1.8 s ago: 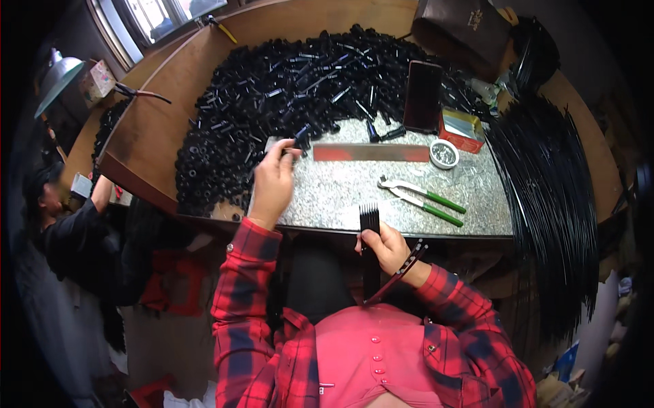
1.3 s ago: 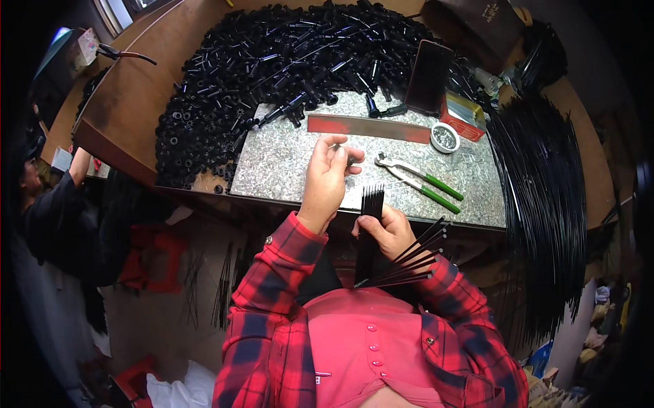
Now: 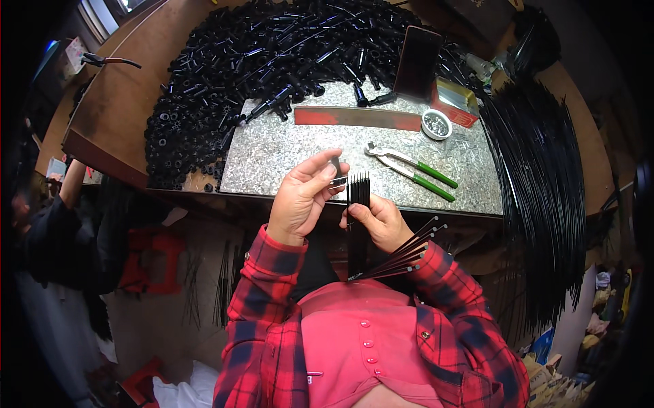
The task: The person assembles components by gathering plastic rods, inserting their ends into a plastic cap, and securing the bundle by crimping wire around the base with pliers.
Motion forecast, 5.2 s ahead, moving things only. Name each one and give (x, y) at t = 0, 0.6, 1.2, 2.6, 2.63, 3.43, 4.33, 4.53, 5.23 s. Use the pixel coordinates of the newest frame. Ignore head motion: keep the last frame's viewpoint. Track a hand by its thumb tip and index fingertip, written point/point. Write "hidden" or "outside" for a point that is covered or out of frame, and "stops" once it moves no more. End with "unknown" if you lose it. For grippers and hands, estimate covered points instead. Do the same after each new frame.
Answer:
small black plastic cap: (336, 168) (336, 168) (335, 168) (340, 175) (339, 176) (337, 179) (337, 176) (332, 179) (350, 177)
left hand: (329, 168)/(336, 150) (329, 170)/(335, 151) (331, 168)/(336, 149) (341, 192)/(341, 170) (341, 191)/(341, 170) (338, 198)/(342, 178) (322, 187)/(342, 180) (319, 188)/(342, 180) (340, 187)/(359, 180)
right hand: (351, 207)/(345, 214) (349, 207)/(343, 216) (349, 208)/(344, 217) (347, 213)/(345, 213) (346, 215)/(346, 213) (345, 218)/(339, 216) (341, 219)/(339, 219) (344, 218)/(342, 223) (355, 217)/(353, 223)

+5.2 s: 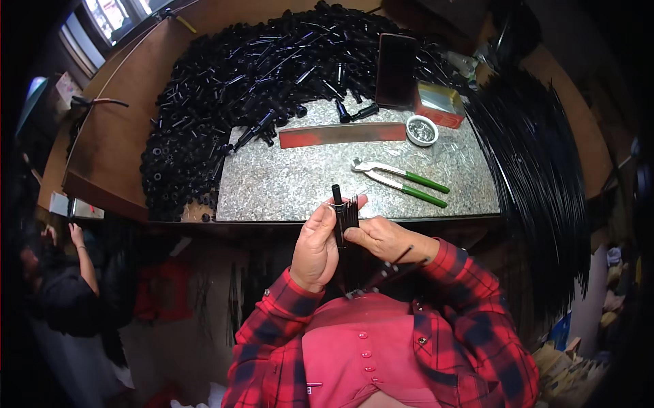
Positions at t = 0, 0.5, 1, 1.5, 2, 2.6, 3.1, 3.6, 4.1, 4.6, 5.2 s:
bundle of black rods (umbrella ribs): (349, 250) (345, 247) (344, 247) (347, 249) (349, 251) (348, 248) (345, 255) (333, 250) (329, 249) (323, 249) (321, 251)
black plastic runner sleeve: (366, 111) (366, 111) (352, 98) (335, 169) (337, 184) (338, 183) (336, 184) (312, 182) (304, 183) (296, 193) (293, 198)
left hand: (328, 208)/(347, 199) (330, 206)/(355, 188) (329, 204)/(354, 189) (331, 206)/(360, 203) (333, 212)/(364, 212) (330, 209)/(358, 204) (326, 207)/(352, 202) (305, 205)/(328, 194) (299, 210)/(322, 193) (302, 215)/(328, 196) (299, 215)/(321, 193)
right hand: (347, 235)/(348, 240) (380, 126)/(382, 125) (360, 108)/(353, 95) (333, 171)/(323, 149) (333, 189)/(332, 160) (327, 189)/(334, 163) (341, 223)/(346, 201) (330, 218)/(339, 199) (321, 224)/(334, 234) (326, 224)/(331, 242) (322, 230)/(330, 245)

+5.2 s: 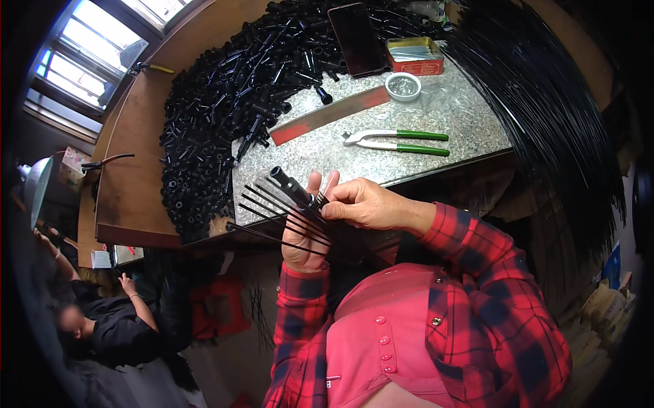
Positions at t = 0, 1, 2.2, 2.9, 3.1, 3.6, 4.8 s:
bundle of black rods (umbrella ribs): (329, 230) (290, 231) (271, 229) (270, 229) (275, 234) (250, 234) (285, 224)
black plastic runner sleeve: (291, 188) (254, 183) (241, 213) (252, 220) (254, 222) (233, 227) (271, 214)
green-handled pliers: (393, 141) (393, 141) (393, 141) (393, 141) (393, 141) (387, 140) (355, 188)
left hand: (300, 201)/(318, 175) (272, 216)/(262, 192) (276, 212)/(249, 204) (284, 218)/(272, 216) (286, 218)/(271, 215) (271, 217)/(264, 219) (323, 213)/(290, 202)
right hand: (321, 209)/(335, 221) (283, 217)/(297, 212) (277, 228)/(294, 221) (293, 230)/(300, 225) (344, 200)/(346, 183) (407, 153)/(415, 143) (388, 181)/(394, 176)

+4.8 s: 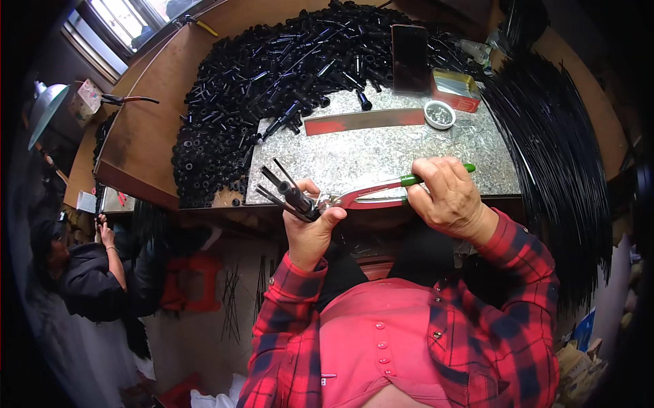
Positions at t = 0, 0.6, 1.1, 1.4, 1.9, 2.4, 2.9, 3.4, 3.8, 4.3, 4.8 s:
bundle of black rods (umbrella ribs): (307, 211) (313, 217) (330, 233) (321, 223) (314, 216) (315, 215) (319, 220) (319, 222) (332, 224) (317, 214) (316, 213)
black plastic runner sleeve: (295, 198) (302, 205) (324, 225) (315, 212) (311, 202) (309, 198) (312, 208) (310, 211) (330, 215) (303, 204) (297, 198)
green-handled pliers: (390, 193) (393, 205) (399, 260) (390, 224) (386, 221) (387, 219) (387, 223) (396, 227) (405, 227) (392, 225) (443, 159)
left hand: (348, 210)/(316, 191) (358, 223)/(328, 203) (359, 261)/(351, 218) (365, 241)/(344, 214) (353, 241)/(339, 210) (358, 230)/(339, 211) (360, 239)/(332, 198) (348, 254)/(335, 203) (375, 247)/(341, 214) (315, 233)/(325, 208) (307, 223)/(322, 211)
right hand: (415, 195)/(423, 191) (421, 209)/(429, 206) (419, 284)/(414, 277) (411, 251)/(410, 223) (408, 242)/(408, 215) (406, 237)/(404, 206) (401, 241)/(408, 234) (419, 236)/(416, 205) (432, 228)/(429, 194) (409, 247)/(407, 221) (438, 201)/(455, 194)

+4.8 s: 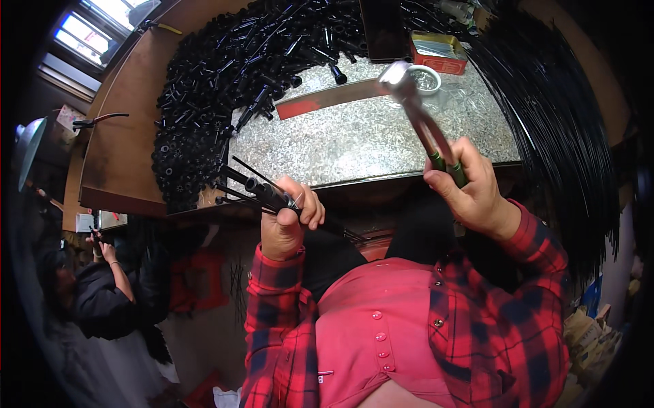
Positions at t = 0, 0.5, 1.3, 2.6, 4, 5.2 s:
bundle of black rods (umbrella ribs): (289, 207) (305, 206) (302, 205) (293, 219) (326, 221) (327, 211)
black plastic runner sleeve: (267, 194) (291, 189) (293, 192) (279, 216) (330, 214) (330, 200)
green-handled pliers: (427, 131) (391, 170) (387, 202) (386, 239) (412, 87) (383, 175)
left hand: (277, 222)/(299, 202) (338, 221)/(313, 198) (327, 223)/(312, 194) (333, 257)/(332, 205) (368, 231)/(352, 195) (363, 223)/(345, 175)
right hand: (426, 179)/(445, 169) (420, 163)/(428, 151) (418, 215)/(431, 202) (413, 243)/(418, 257) (440, 97)/(437, 92) (356, 191)/(356, 188)

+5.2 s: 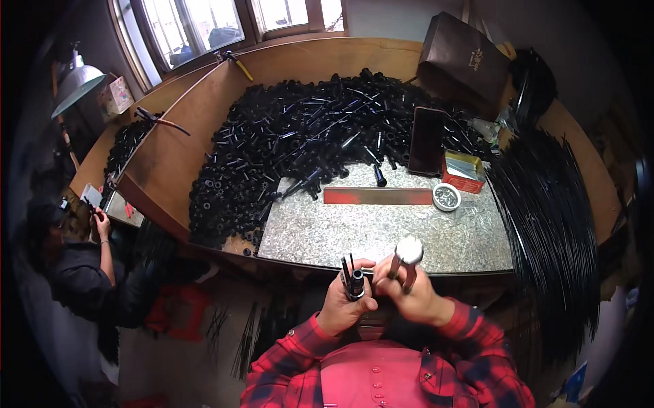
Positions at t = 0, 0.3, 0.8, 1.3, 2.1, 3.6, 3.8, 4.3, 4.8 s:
bundle of black rods (umbrella ribs): (353, 290) (344, 290) (344, 292) (343, 293) (331, 296) (323, 301) (323, 305) (318, 303) (241, 269)
black plastic runner sleeve: (357, 282) (347, 282) (348, 284) (346, 284) (329, 288) (321, 292) (322, 298) (318, 298) (217, 259)
green-handled pliers: (404, 270) (393, 285) (390, 290) (382, 291) (362, 271) (379, 306) (381, 312) (382, 308) (425, 249)
left hand: (380, 304)/(372, 264) (368, 308)/(364, 266) (370, 309)/(364, 267) (366, 307)/(361, 265) (355, 319)/(355, 268) (355, 320)/(352, 283) (357, 322)/(355, 295) (342, 316)/(350, 289) (195, 265)/(247, 239)
right hand: (381, 279)/(380, 276) (363, 290)/(363, 289) (361, 293)/(362, 290) (361, 299)/(360, 286) (348, 302)/(359, 283) (411, 306)/(382, 288) (414, 313)/(387, 296) (416, 315)/(389, 289) (397, 322)/(389, 299)

